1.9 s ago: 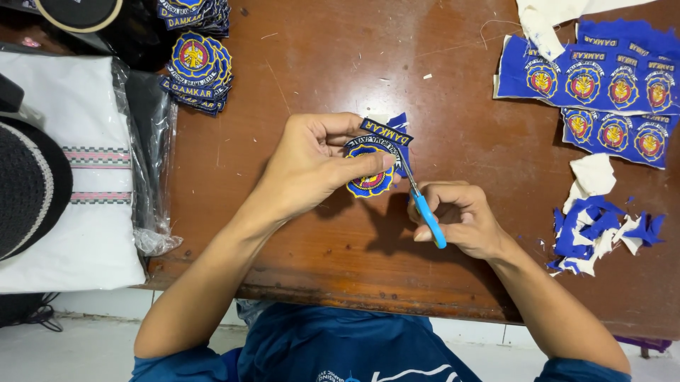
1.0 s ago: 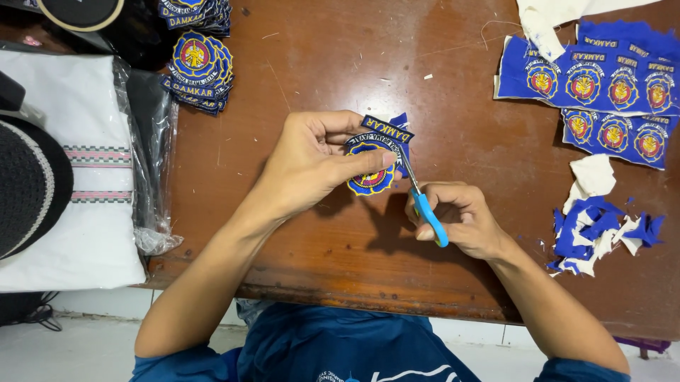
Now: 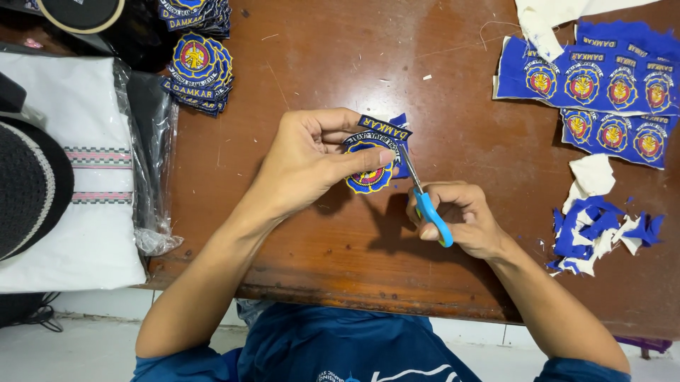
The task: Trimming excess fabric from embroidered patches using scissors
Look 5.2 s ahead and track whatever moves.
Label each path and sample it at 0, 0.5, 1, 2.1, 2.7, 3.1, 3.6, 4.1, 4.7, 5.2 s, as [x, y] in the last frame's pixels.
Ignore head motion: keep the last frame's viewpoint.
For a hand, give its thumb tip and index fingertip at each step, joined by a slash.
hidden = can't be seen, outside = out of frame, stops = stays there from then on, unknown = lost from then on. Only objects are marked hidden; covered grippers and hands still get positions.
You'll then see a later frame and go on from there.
blue-handled scissors: [421, 194] [419, 197] [419, 192] [447, 167] [466, 144] [467, 143] [453, 149] [458, 147] [454, 151] [453, 152]
embroidered DAMKAR patch: [372, 156] [377, 160] [374, 158] [381, 156] [395, 156] [401, 172] [414, 188] [418, 190] [416, 193] [412, 198]
left hand: [391, 160]/[391, 136] [394, 164]/[398, 141] [391, 160]/[392, 137] [386, 149]/[393, 141] [395, 157]/[400, 129] [414, 154]/[412, 137] [425, 171]/[420, 138] [426, 180]/[432, 160] [432, 179]/[438, 175] [432, 175]/[433, 175]
right hand: [422, 234]/[435, 229] [418, 237]/[439, 231] [418, 229]/[437, 228] [433, 199]/[448, 207] [436, 169]/[465, 171] [436, 171]/[461, 166] [432, 177]/[459, 178] [433, 174]/[459, 177] [430, 177]/[457, 181] [427, 179]/[456, 183]

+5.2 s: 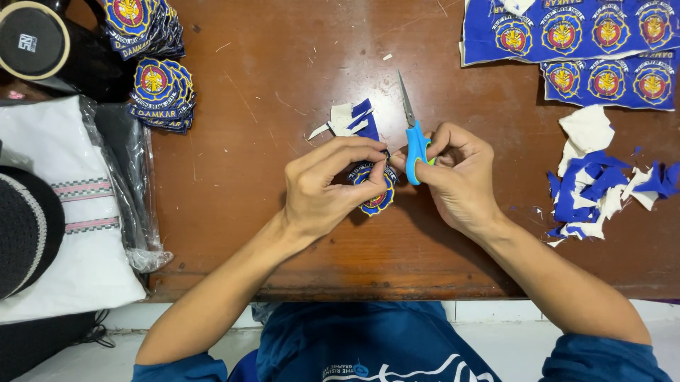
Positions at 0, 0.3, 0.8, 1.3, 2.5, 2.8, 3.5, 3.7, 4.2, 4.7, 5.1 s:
blue-handled scissors: [414, 131] [419, 128] [393, 175] [393, 171] [429, 130] [420, 133] [412, 146] stops
embroidered DAMKAR patch: [375, 185] [360, 174] [337, 157] [336, 155] [345, 163] [347, 158] [340, 160] stops
left hand: [386, 160]/[384, 159] [371, 147]/[368, 146] [346, 127]/[342, 128] [347, 129]/[343, 130] [347, 140]/[357, 129] [351, 143]/[358, 125] [351, 141]/[354, 124] stops
right hand: [393, 163]/[423, 162] [400, 166]/[422, 174] [406, 197]/[409, 222] [407, 189]/[411, 219] [439, 138]/[471, 140] [430, 144]/[446, 140] [422, 161]/[450, 150] [421, 160]/[450, 150] [419, 160]/[446, 151] [427, 153]/[455, 157] [422, 159]/[447, 153]

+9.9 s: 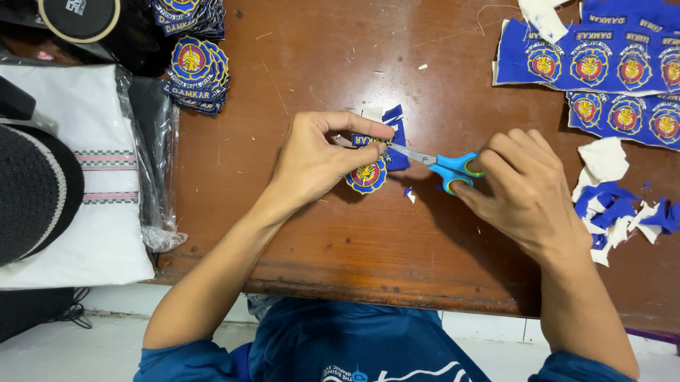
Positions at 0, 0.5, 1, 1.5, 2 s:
blue-handled scissors: [438, 162] [440, 160] [438, 160] [438, 160] [459, 135]
embroidered DAMKAR patch: [367, 166] [371, 159] [374, 157] [373, 156] [395, 174]
left hand: [385, 147]/[390, 135] [385, 142]/[389, 131] [385, 144]/[392, 130] [385, 141]/[390, 129] [411, 159]/[414, 134]
right hand: [448, 171]/[482, 174] [448, 169]/[481, 172] [446, 172]/[479, 173] [446, 173]/[479, 174] [437, 160]/[464, 158]

